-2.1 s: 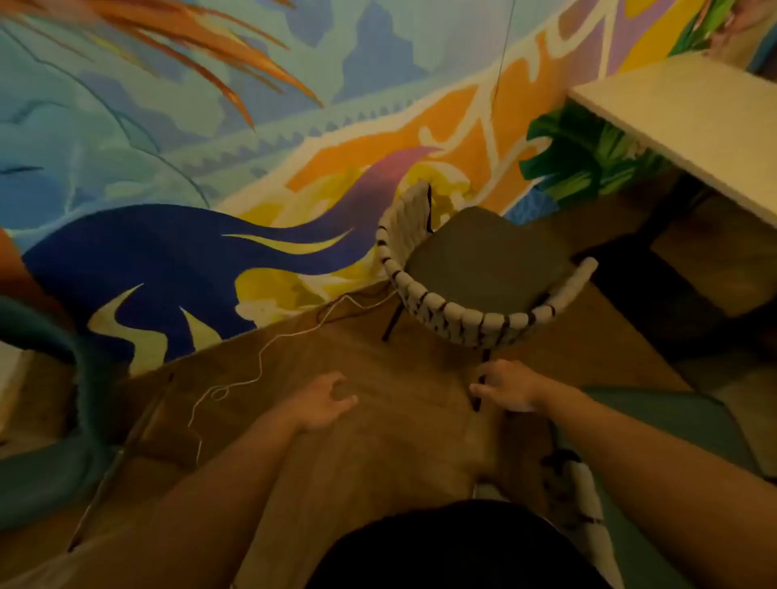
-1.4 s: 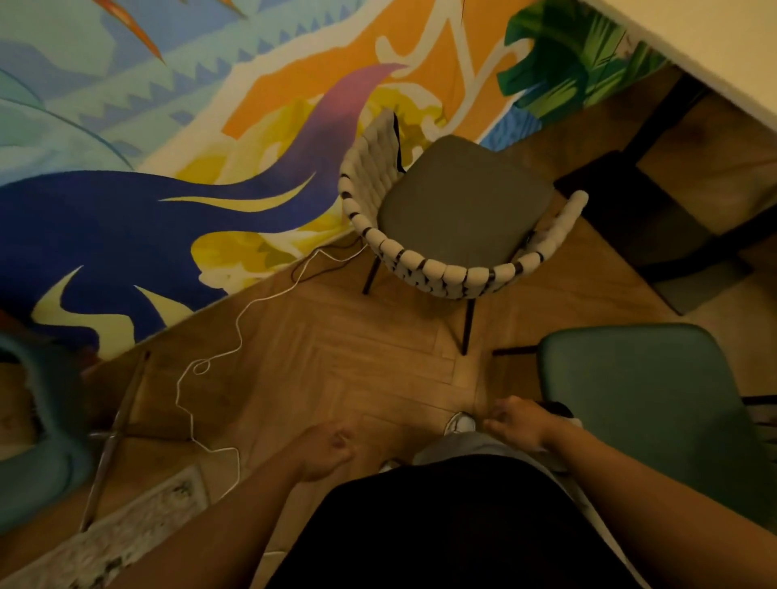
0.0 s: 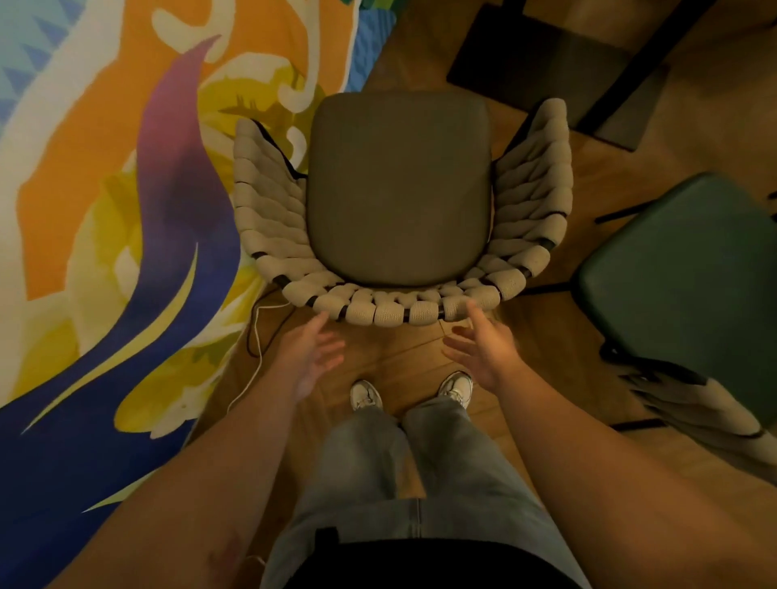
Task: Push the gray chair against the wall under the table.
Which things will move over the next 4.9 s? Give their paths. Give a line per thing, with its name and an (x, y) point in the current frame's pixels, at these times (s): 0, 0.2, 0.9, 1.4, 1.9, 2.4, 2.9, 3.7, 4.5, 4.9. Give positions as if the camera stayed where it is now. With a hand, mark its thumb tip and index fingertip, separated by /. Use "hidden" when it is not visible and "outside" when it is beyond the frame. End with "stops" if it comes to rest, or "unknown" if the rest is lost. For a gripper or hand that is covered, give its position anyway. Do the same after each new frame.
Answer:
woven gray chair with olive seat: (401, 216) (400, 215) (405, 211) (421, 193) (428, 169) (440, 143) (442, 128) (447, 118) (445, 112) (445, 112)
left hand: (329, 317)/(327, 319) (334, 291)/(331, 295) (340, 286)/(321, 282) (337, 242)/(324, 235) (339, 200)/(327, 195) (359, 170)/(348, 170) (366, 148)/(355, 150) (364, 140)/(359, 144) (356, 131)/(350, 136) (355, 132)/(349, 137)
right hand: (465, 302)/(464, 312) (461, 282)/(463, 292) (456, 283)/(471, 287) (446, 266)/(460, 273) (444, 230)/(451, 237) (463, 196)/(473, 208) (470, 175)/(480, 192) (468, 173)/(476, 182) stops

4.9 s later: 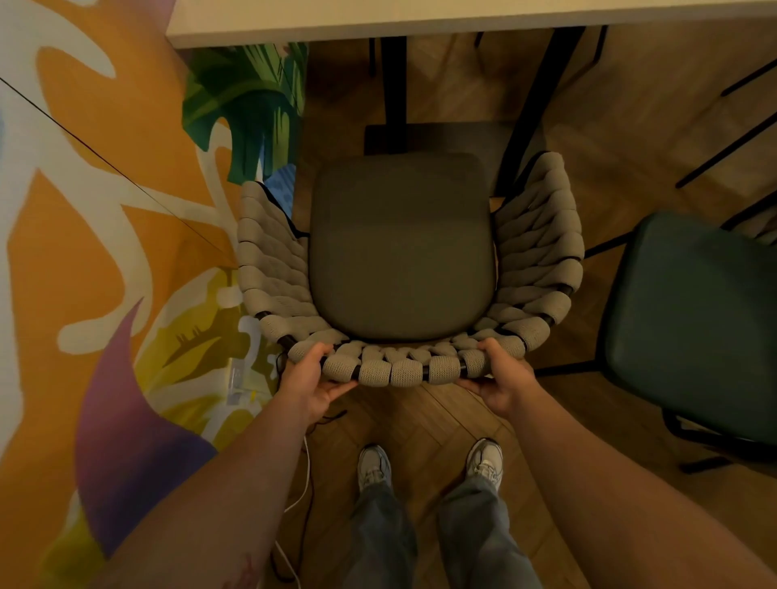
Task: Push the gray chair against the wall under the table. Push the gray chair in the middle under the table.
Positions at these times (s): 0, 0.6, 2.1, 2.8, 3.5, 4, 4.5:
left hand: (334, 349)/(326, 347) (337, 340)/(327, 338) (335, 334)/(322, 333) (341, 441)/(346, 425) (413, 516)/(415, 495) outside outside
right hand: (472, 346)/(477, 344) (472, 341)/(478, 339) (472, 337)/(474, 340) (505, 449)/(515, 428) outside outside outside

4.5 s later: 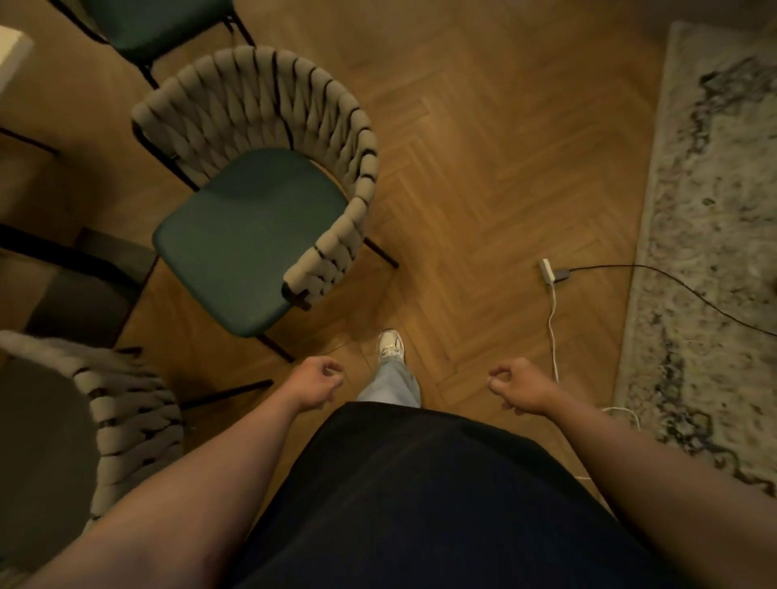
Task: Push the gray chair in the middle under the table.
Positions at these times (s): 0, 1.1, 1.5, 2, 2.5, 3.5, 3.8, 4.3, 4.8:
woven gray chair with green seat: (267, 206) (267, 206) (267, 206) (267, 206) (276, 221) (268, 224) (253, 218) (239, 215) (235, 221)
left hand: (342, 374)/(343, 365) (448, 214)/(447, 217) (442, 184)/(439, 188) (395, 144)/(394, 143) (361, 135)/(367, 148) (338, 179)/(333, 203) (307, 194)/(296, 203) (279, 199)/(288, 231) (284, 209)/(286, 228)
right hand: (486, 380)/(489, 373) (538, 154)/(536, 158) (470, 113)/(468, 119) (394, 84)/(392, 93) (308, 62)/(318, 76) (314, 110)/(314, 115) (306, 127)/(310, 131) (261, 97)/(288, 114) (270, 110)/(280, 105)

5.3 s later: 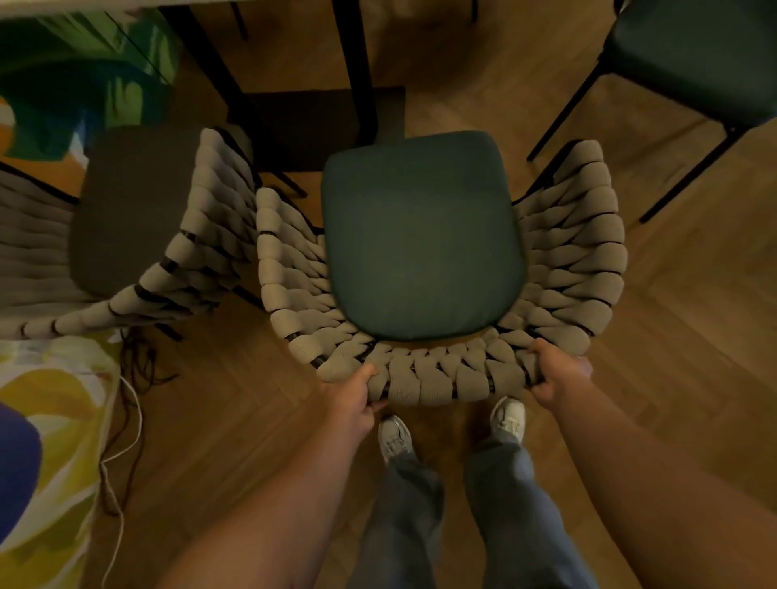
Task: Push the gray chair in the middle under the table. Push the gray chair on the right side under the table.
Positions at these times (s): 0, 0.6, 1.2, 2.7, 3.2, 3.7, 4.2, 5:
woven gray chair with green seat: (430, 265) (418, 259) (410, 251) (406, 234) (407, 231) (464, 167) stops
left hand: (377, 368)/(352, 363) (348, 344)/(334, 340) (328, 328)/(308, 315) (316, 305)/(299, 293) (315, 301)/(301, 294) (312, 375)/(319, 360) (366, 434)/(376, 415) (688, 483)/(676, 462)
right hand: (526, 341)/(549, 347) (497, 324)/(517, 331) (457, 336)/(479, 330) (443, 316)/(455, 318) (445, 310)/(451, 315) (439, 380)/(449, 372) (503, 527)/(509, 518) outside/(771, 581)

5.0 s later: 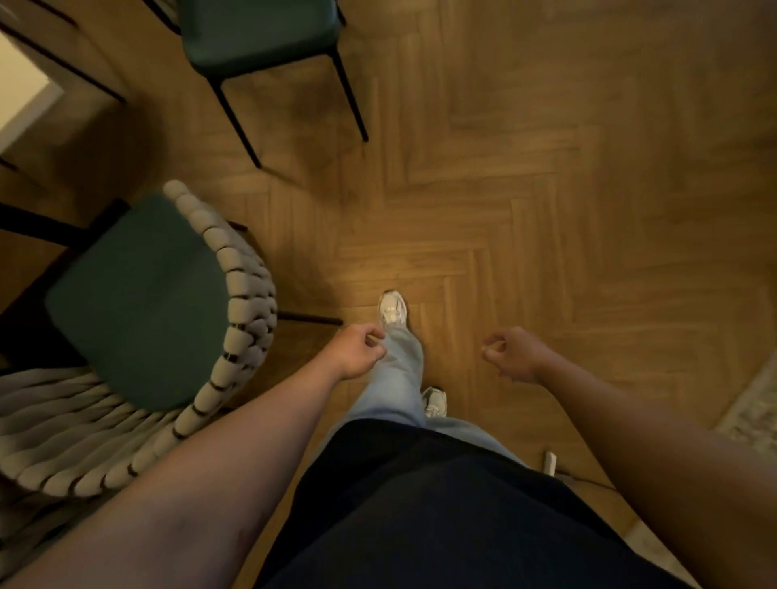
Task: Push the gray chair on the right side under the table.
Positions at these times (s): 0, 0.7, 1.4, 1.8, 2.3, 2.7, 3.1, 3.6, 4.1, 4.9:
left hand: (386, 348)/(386, 336) (411, 93)/(409, 98) outside outside outside outside outside outside outside outside
right hand: (479, 349)/(484, 343) (502, 81)/(503, 90) outside outside outside outside outside outside outside outside

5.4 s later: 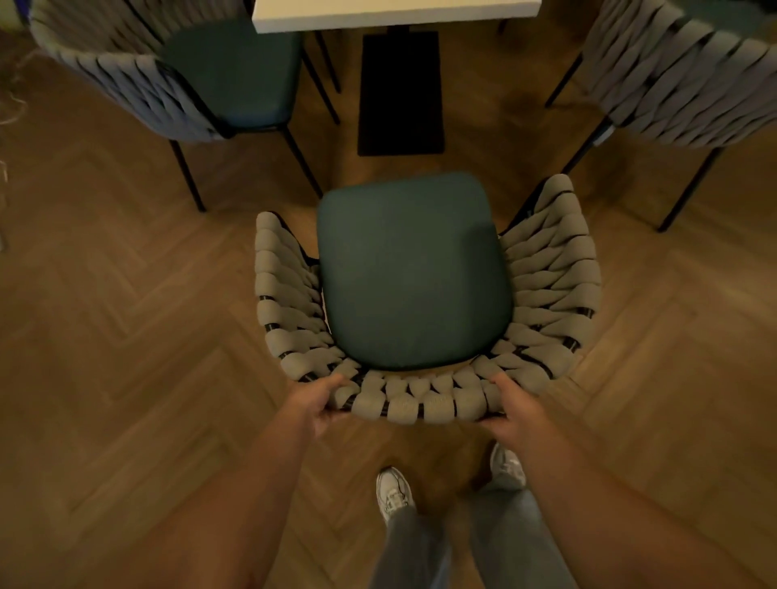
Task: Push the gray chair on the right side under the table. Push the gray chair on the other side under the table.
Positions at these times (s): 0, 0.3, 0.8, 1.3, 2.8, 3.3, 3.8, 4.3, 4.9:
woven gray chair with green seat: (419, 299) (422, 299) (416, 294) (412, 288) (405, 254) (410, 247) (407, 245) stops
left hand: (350, 381)/(346, 382) (354, 374)/(335, 379) (345, 372)/(328, 363) (331, 348)/(326, 346) (331, 320)/(324, 314) (333, 304)/(320, 297) (323, 300)/(312, 296) (327, 411)/(332, 393) (443, 479)/(448, 465)
right hand: (484, 369)/(495, 372) (524, 345)/(515, 358) (509, 350)/(518, 360) (497, 354)/(494, 355) (493, 308)/(497, 307) (491, 306)/(498, 309) (491, 300)/(499, 305) (484, 406)/(484, 409) (600, 578)/(591, 570)

